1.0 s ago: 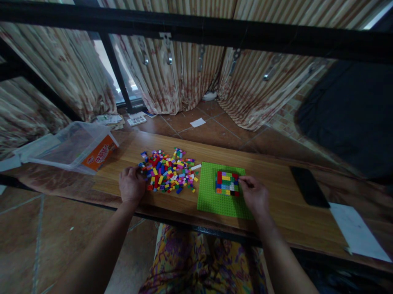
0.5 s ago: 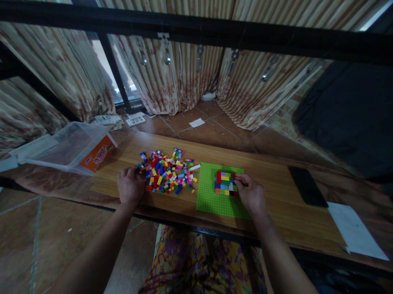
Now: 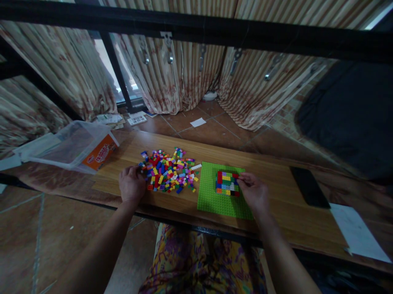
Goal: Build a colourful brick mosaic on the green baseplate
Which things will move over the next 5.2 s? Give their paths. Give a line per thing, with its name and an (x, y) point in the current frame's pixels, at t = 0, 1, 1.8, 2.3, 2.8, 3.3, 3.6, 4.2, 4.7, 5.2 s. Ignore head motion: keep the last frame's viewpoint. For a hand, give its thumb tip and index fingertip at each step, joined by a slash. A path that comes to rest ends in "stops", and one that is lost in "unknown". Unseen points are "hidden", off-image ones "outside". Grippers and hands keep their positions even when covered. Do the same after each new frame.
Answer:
right hand: (237, 179)/(239, 175) (237, 178)/(238, 176) (237, 174)/(237, 176) (231, 175)/(233, 175) (236, 180)/(234, 179) (194, 189)/(192, 189) (193, 189)/(191, 190) (244, 182)/(243, 181) (239, 180)/(237, 178) (241, 178)/(239, 177)

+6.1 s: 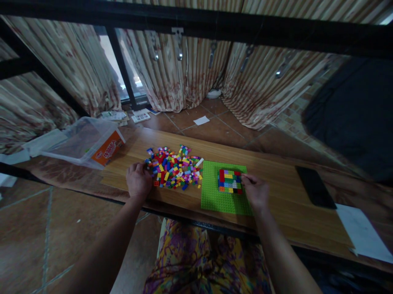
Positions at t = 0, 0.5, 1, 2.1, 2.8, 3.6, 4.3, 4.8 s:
right hand: (243, 176)/(241, 176) (232, 183)/(235, 171) (229, 184)/(231, 172) (196, 183)/(193, 184) (242, 186)/(239, 184) (243, 181)/(242, 181) stops

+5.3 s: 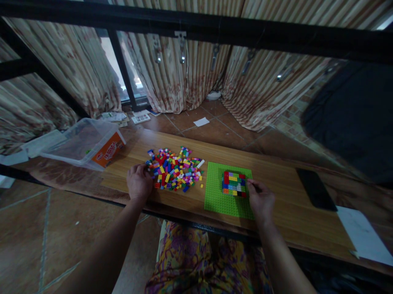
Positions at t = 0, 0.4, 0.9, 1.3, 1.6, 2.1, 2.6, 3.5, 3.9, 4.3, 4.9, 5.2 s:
small green brick: hidden hidden hidden hidden hidden hidden (201, 172) (243, 180) stops
right hand: (248, 182)/(247, 181) (245, 180)/(245, 180) (245, 180)/(246, 181) (249, 181)/(249, 181) (260, 185)/(260, 187) (213, 176)/(208, 175) (204, 174)/(201, 176) (246, 182)/(240, 182) (245, 181)/(239, 179) (246, 182)/(244, 179) stops

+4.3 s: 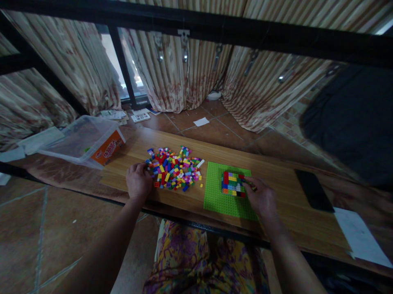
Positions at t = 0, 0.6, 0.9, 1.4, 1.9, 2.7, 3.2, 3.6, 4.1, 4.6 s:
right hand: (246, 182)/(243, 179) (244, 181)/(245, 179) (244, 180)/(244, 179) (247, 181)/(246, 180) (245, 179)/(244, 180) (240, 188)/(237, 187) (183, 193)/(186, 187) (190, 190)/(190, 184) (206, 168)/(198, 166) (201, 167)/(198, 167)

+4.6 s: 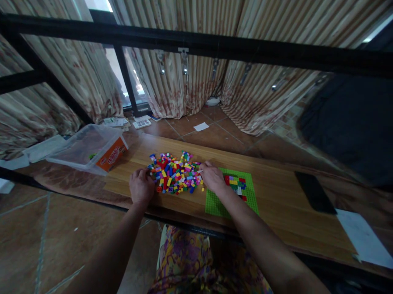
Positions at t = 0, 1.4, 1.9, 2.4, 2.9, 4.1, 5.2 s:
long white brick: (200, 171) (240, 193) stops
dark blue brick: hidden hidden hidden hidden hidden (193, 189) (247, 187)
right hand: (202, 171)/(199, 171) (241, 188)/(239, 188) (239, 188)/(239, 190) (239, 188)/(239, 193) (217, 206)/(213, 209) (191, 192)/(190, 186) (252, 190)/(249, 189)

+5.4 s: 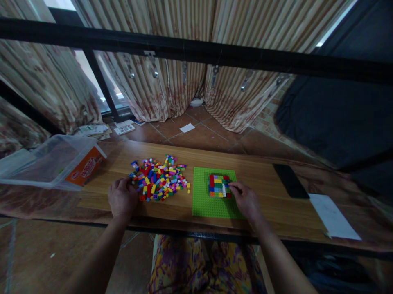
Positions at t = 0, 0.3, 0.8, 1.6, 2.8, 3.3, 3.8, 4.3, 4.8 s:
light blue brick: hidden hidden hidden hidden hidden hidden hidden (177, 182) (219, 198)
right hand: (231, 186)/(227, 186) (230, 184)/(228, 186) (228, 183)/(229, 183) (242, 184)/(242, 189) (175, 183)/(169, 182) (175, 180)/(171, 182) (178, 186)/(174, 184) (177, 185)/(174, 184) (220, 201)/(219, 196)

